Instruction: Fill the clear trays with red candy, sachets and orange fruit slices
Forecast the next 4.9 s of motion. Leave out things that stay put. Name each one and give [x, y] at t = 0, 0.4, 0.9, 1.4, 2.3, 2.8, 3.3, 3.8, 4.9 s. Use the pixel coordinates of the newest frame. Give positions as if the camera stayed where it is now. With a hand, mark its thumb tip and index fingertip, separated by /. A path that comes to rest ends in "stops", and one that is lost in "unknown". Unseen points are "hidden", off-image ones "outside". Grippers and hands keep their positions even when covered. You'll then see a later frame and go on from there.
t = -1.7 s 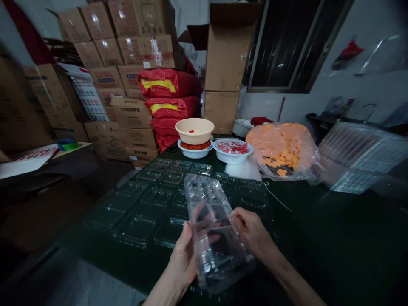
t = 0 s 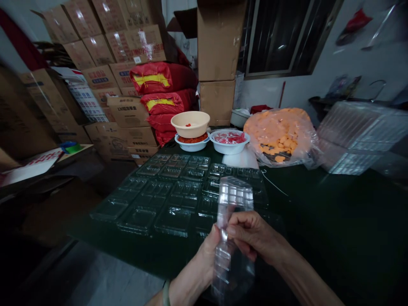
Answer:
stack of clear plastic trays: [234, 238] [230, 230] [232, 228] [201, 217] [247, 231] [259, 238] [263, 234] [223, 221] [272, 238]
clear plastic tray: hidden hidden hidden [297, 194] [287, 185] stops
clear plastic tray: hidden hidden hidden hidden hidden hidden hidden [346, 274] [328, 236]
left hand: [212, 223]/[249, 226] [238, 233]/[231, 204] [229, 222]/[235, 202] [190, 204]/[207, 190] [250, 220]/[260, 207] [263, 221]/[277, 208] [287, 230]/[268, 196] [236, 201]/[243, 191] [306, 240]/[289, 207]
right hand: [227, 226]/[236, 240] [234, 225]/[231, 233] [246, 218]/[248, 234] [317, 192]/[329, 197] [248, 240]/[257, 242] [273, 232]/[271, 239] [300, 228]/[294, 238] [389, 279]/[402, 290] [296, 238]/[294, 249]

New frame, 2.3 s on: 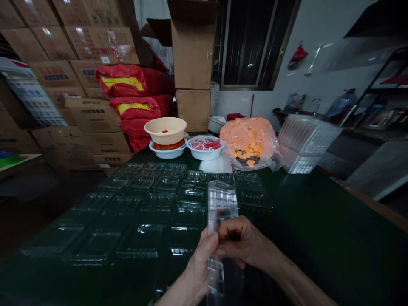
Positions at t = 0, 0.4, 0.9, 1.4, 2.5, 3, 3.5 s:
stack of clear plastic trays: [224, 238] [237, 241] [244, 236] [211, 228] [253, 235] [216, 206] [230, 210]
clear plastic tray: hidden hidden hidden [302, 266] [285, 234] stops
clear plastic tray: hidden hidden hidden hidden hidden [309, 193] [285, 188]
left hand: [216, 231]/[228, 214] [228, 230]/[243, 213] [248, 237]/[235, 202] [203, 212]/[214, 199] [263, 244]/[253, 211] [205, 195]/[220, 190] [223, 193]/[232, 190]
right hand: [212, 254]/[222, 254] [236, 241]/[236, 248] [257, 234]/[253, 244] [331, 264]/[340, 271] [254, 244]/[254, 256] [327, 193]/[333, 199] [301, 183]/[302, 184]

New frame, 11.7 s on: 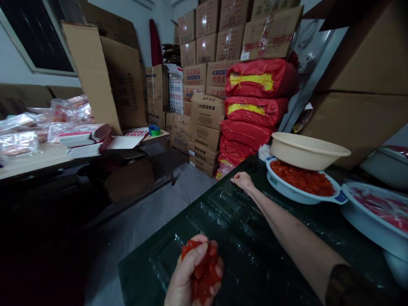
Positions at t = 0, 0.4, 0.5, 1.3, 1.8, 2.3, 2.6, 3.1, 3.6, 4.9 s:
handful of red candy: [203, 267] [208, 269] [210, 270] [215, 276] [215, 276] [219, 283] [221, 285] [212, 283] [229, 296] outside
left hand: [208, 244]/[204, 239] [213, 244]/[207, 240] [214, 245]/[209, 241] [219, 250]/[213, 246] [221, 250]/[213, 247] [225, 258]/[217, 252] [227, 261]/[218, 254] [222, 262]/[215, 260] [236, 270]/[226, 262] [262, 281]/[246, 269]

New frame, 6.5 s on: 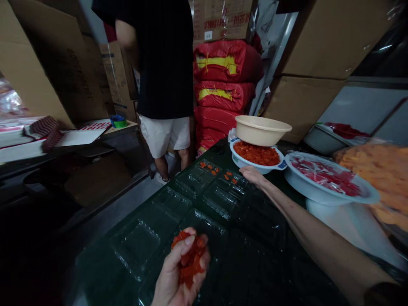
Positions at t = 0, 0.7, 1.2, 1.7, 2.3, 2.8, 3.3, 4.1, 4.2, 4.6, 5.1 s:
handful of red candy: [191, 257] [200, 261] [220, 300] [199, 279] [187, 266] [189, 265] [199, 266] [212, 270] [211, 270] [207, 274] [203, 271]
left hand: [195, 238]/[190, 233] [202, 236]/[198, 233] [250, 278]/[240, 275] [221, 256]/[215, 254] [199, 247]/[189, 241] [200, 249]/[191, 242] [207, 252]/[200, 246] [224, 256]/[212, 248] [223, 256]/[213, 249] [222, 262]/[209, 253] [217, 259]/[206, 252]
right hand: [237, 170]/[240, 176] [243, 178]/[242, 176] [228, 242]/[209, 252] [208, 266]/[207, 270] [257, 182]/[262, 187] [263, 187]/[263, 187] [268, 192]/[268, 190] [271, 186]/[272, 190] [272, 186]/[273, 189] [272, 193]/[272, 193] [274, 189]/[276, 192]

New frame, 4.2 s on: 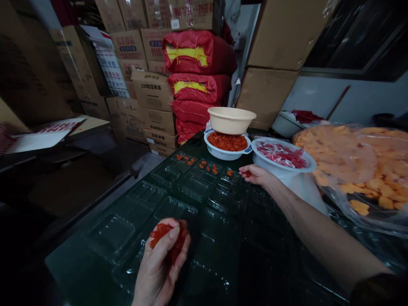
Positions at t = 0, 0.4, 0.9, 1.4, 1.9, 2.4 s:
handful of red candy: [170, 238] [166, 241] [163, 240] [160, 242] [160, 242] [154, 243]
left hand: [180, 226]/[174, 222] [178, 229]/[170, 226] [175, 228]/[167, 226] [172, 232]/[165, 227] [171, 231]/[164, 228] [162, 230]/[157, 228]
right hand: [239, 169]/[240, 171] [240, 175]/[239, 175] [241, 171]/[242, 174] [249, 176]/[245, 177] [233, 172]/[232, 171] [231, 171]/[230, 173]

